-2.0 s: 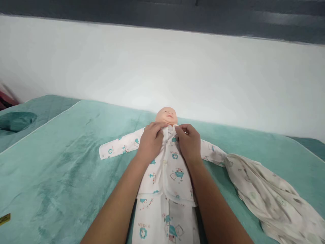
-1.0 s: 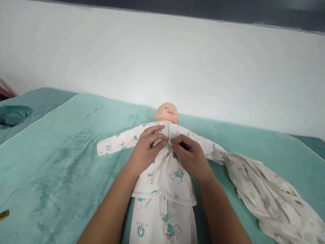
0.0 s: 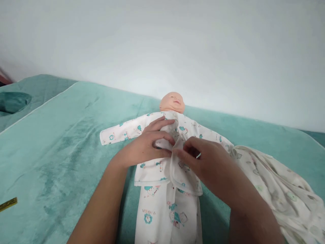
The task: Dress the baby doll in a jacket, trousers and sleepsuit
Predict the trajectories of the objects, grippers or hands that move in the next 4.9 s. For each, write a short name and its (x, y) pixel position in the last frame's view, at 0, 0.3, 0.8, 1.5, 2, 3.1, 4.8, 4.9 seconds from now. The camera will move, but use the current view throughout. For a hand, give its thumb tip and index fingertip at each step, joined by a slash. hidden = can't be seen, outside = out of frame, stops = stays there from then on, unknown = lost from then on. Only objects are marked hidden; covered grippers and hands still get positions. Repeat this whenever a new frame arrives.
white jacket with teal animal print: (169, 155) (168, 154) (169, 153) (170, 153) (170, 153) (170, 153) (140, 140) (138, 140)
left hand: (170, 153)/(176, 149) (169, 153)/(174, 151) (170, 149)/(176, 151) (171, 149)/(174, 152) (171, 148)/(171, 149) (173, 136)/(175, 132) (128, 123)/(121, 114) (124, 128)/(124, 116)
right hand: (177, 150)/(189, 162) (180, 159)/(186, 167) (180, 152)/(181, 159) (181, 146)/(185, 150) stops

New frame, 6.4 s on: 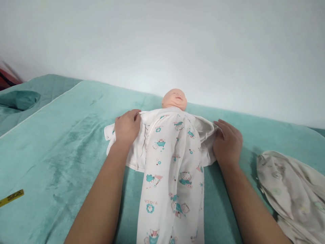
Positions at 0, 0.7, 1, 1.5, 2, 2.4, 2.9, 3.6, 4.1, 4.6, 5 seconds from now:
baby doll: (173, 142) (173, 142) (173, 142) (173, 142) (172, 143) (174, 145) (189, 145) (175, 146) (173, 144) (173, 143) (170, 143)
white jacket with teal animal print: (141, 144) (140, 145) (140, 145) (140, 145) (139, 148) (141, 148) (149, 145) (141, 148) (139, 147) (131, 144) (130, 144)
left hand: (137, 116)/(140, 113) (138, 116)/(142, 113) (138, 116)/(141, 113) (138, 116)/(142, 113) (136, 117)/(141, 115) (135, 118)/(139, 115) (128, 124)/(134, 115) (126, 125)/(135, 115) (130, 126)/(137, 111) (200, 126)/(199, 127) (198, 131)/(198, 126)
right hand: (219, 132)/(212, 125) (199, 139)/(192, 129) (198, 139)/(192, 129) (200, 139)/(193, 130) (145, 122)/(142, 121) (142, 124)/(143, 121) (158, 112)/(163, 108) (187, 116)/(182, 113) (208, 129)/(202, 123) (211, 128)/(205, 122) (213, 131)/(208, 120)

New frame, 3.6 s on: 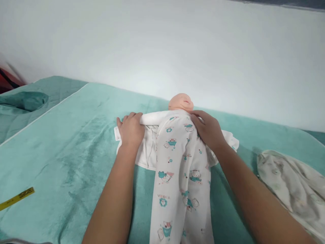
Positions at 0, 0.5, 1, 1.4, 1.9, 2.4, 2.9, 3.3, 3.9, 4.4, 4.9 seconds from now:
baby doll: (181, 146) (178, 144) (179, 143) (176, 143) (166, 139) (165, 139) (170, 141) (173, 143) stops
white jacket with teal animal print: (149, 148) (146, 147) (138, 144) (137, 144) (200, 146) (199, 146) (204, 147) (207, 152) stops
white trousers with teal animal print: (181, 182) (181, 182) (181, 182) (181, 182) (181, 182) (181, 182) (181, 182) (187, 181) (183, 196) (183, 215) (184, 231)
left hand: (136, 125)/(143, 116) (140, 126)/(145, 112) (206, 127)/(204, 128) (203, 132)/(203, 127) (191, 119)/(194, 115) (187, 117)/(191, 114) (199, 122)/(201, 122) (183, 116)/(181, 112) (169, 138)/(161, 141) (159, 165)/(157, 159) (158, 191)/(152, 189)
right hand: (194, 117)/(188, 115) (212, 130)/(207, 125) (216, 129)/(209, 123) (217, 131)/(212, 121) (224, 133)/(224, 123) (217, 129)/(218, 125) (235, 123)/(235, 123) (204, 128)/(201, 122) (199, 137)/(207, 142) (197, 165)/(206, 168) (201, 192)/(206, 193)

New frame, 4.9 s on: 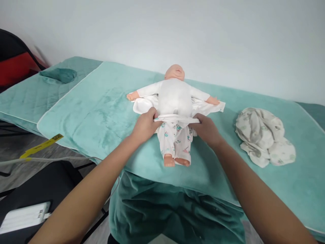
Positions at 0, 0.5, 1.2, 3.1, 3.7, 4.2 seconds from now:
baby doll: (175, 105) (175, 105) (175, 105) (175, 105) (173, 102) (125, 83)
white trousers with teal animal print: (175, 137) (175, 143) (186, 169) (28, 207) hidden hidden
left hand: (161, 123)/(157, 121) (159, 135)/(159, 134) (170, 171)/(171, 147) unknown
right hand: (189, 125)/(192, 126) (186, 137)/(192, 139) (195, 171)/(192, 162) (195, 110)/(188, 106) (172, 73)/(170, 79) (133, 61)/(137, 66)

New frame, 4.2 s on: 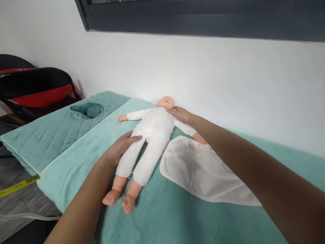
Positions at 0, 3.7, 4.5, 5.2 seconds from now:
baby doll: (153, 130) (158, 138) stops
cream jacket with pale print: hidden (258, 238) outside outside
right hand: (167, 110)/(168, 111) outside outside outside

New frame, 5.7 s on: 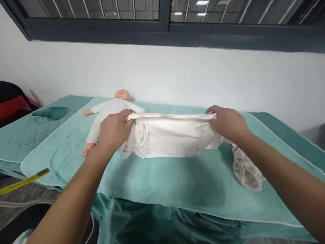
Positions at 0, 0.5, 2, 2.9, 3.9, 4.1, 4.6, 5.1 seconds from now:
left hand: (132, 119)/(131, 124) (145, 117)/(145, 113) (160, 124)/(158, 119) (159, 124)/(158, 119) (159, 123)/(158, 117) (159, 123)/(158, 117) stops
right hand: (215, 122)/(206, 116) (183, 119)/(181, 115) (169, 123)/(171, 118) (201, 126)/(207, 126) (206, 122)/(210, 122) (206, 123)/(208, 122) (206, 125)/(206, 118) (191, 123)/(194, 119)

